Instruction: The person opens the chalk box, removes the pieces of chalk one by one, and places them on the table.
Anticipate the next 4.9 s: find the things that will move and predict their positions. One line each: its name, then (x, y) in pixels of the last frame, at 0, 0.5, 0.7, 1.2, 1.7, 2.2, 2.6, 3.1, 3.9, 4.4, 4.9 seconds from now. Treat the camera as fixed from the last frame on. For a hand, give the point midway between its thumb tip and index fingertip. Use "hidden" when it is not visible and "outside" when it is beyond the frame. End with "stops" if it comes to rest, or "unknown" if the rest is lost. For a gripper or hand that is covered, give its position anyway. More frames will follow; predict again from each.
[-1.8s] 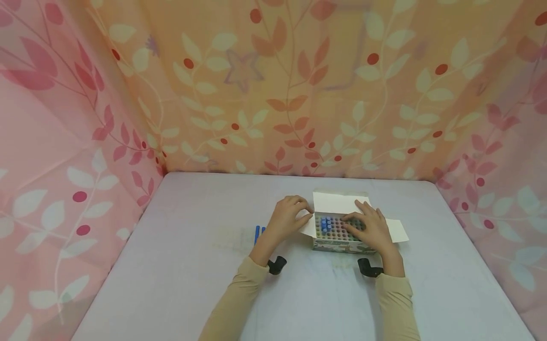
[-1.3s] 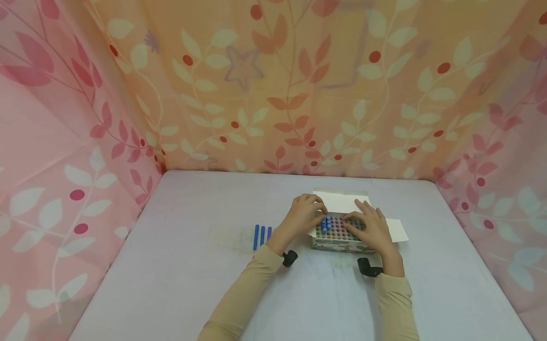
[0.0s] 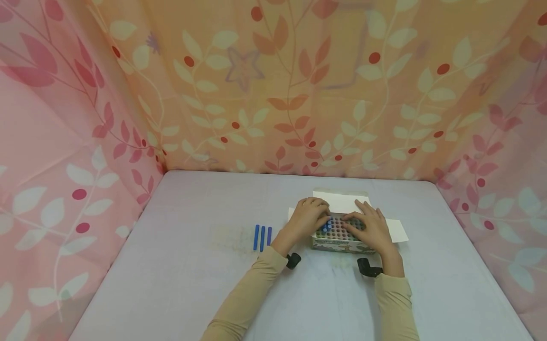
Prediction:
violet-blue chalk stick: hidden (328, 215) (327, 213) (315, 214) (294, 215) (275, 217) (262, 219) (254, 229) (248, 236) stops
left hand: (329, 218) (328, 208) (326, 207) (314, 207) (293, 207) (273, 209) (260, 210) (252, 219) (247, 223) stops

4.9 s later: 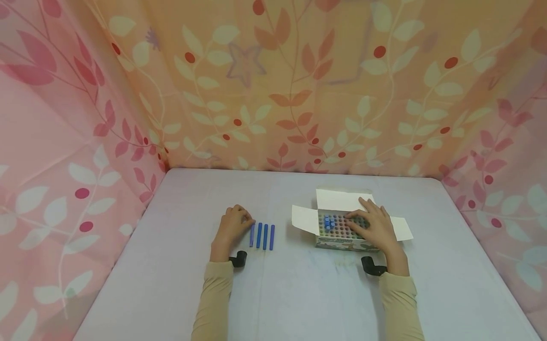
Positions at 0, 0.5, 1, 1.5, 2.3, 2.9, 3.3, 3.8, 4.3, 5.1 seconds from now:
light blue chalk stick: hidden hidden hidden hidden hidden hidden hidden (334, 215) (324, 214) (301, 215)
left hand: (251, 222) (255, 217) (283, 215) (312, 214) (334, 220) (334, 221) (334, 219) (333, 210) (322, 205) (296, 206)

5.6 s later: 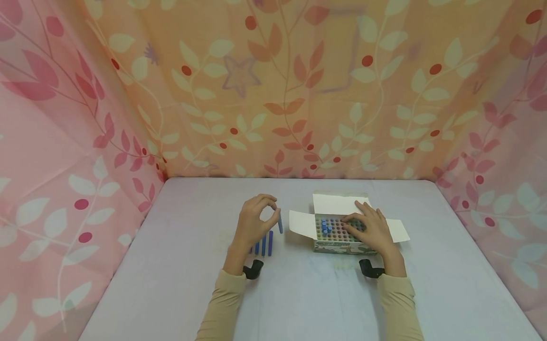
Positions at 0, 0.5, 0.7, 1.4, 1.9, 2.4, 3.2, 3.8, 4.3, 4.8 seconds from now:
light blue chalk stick: (279, 222) (266, 222) (260, 224) (241, 242) stops
left hand: (276, 212) (263, 214) (257, 216) (240, 230) (241, 230) (242, 231) (248, 217) (294, 218) (324, 228) (329, 229)

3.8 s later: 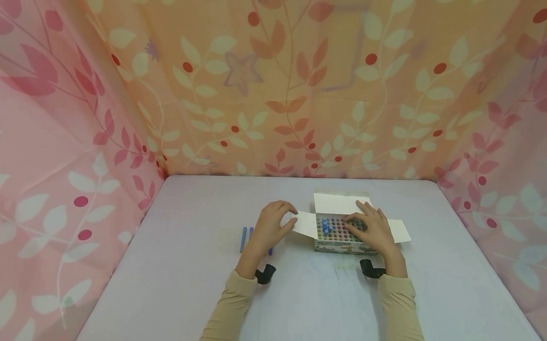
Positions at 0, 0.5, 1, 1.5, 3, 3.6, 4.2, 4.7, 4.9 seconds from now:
blue chalk stick: hidden hidden hidden (331, 223) (314, 218) (287, 215) (269, 218) (252, 226) (244, 232)
left hand: (295, 218) (325, 228) (330, 229) (332, 226) (312, 216) (285, 210) (264, 211) (249, 218) (242, 221)

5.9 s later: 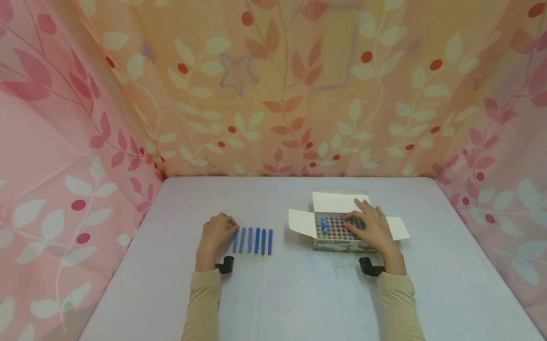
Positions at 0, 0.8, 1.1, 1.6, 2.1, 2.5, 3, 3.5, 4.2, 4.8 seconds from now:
left hand: (235, 229) (235, 228) (234, 226) (247, 219) (276, 218) (301, 221) (320, 227) (326, 232) (326, 229) (325, 221)

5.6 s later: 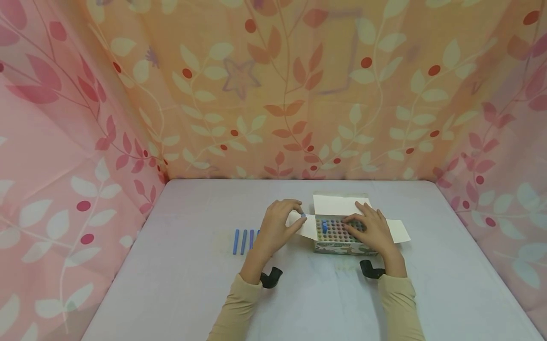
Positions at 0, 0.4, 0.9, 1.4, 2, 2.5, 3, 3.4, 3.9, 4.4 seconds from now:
grayish-blue chalk stick: (303, 216) (286, 217) (263, 218) (246, 226) (227, 241) (227, 242) (228, 242) (228, 242) (229, 241) (228, 247)
left hand: (302, 218) (285, 215) (261, 213) (243, 218) (225, 230) (225, 229) (227, 230) (228, 231) (228, 229) (240, 222)

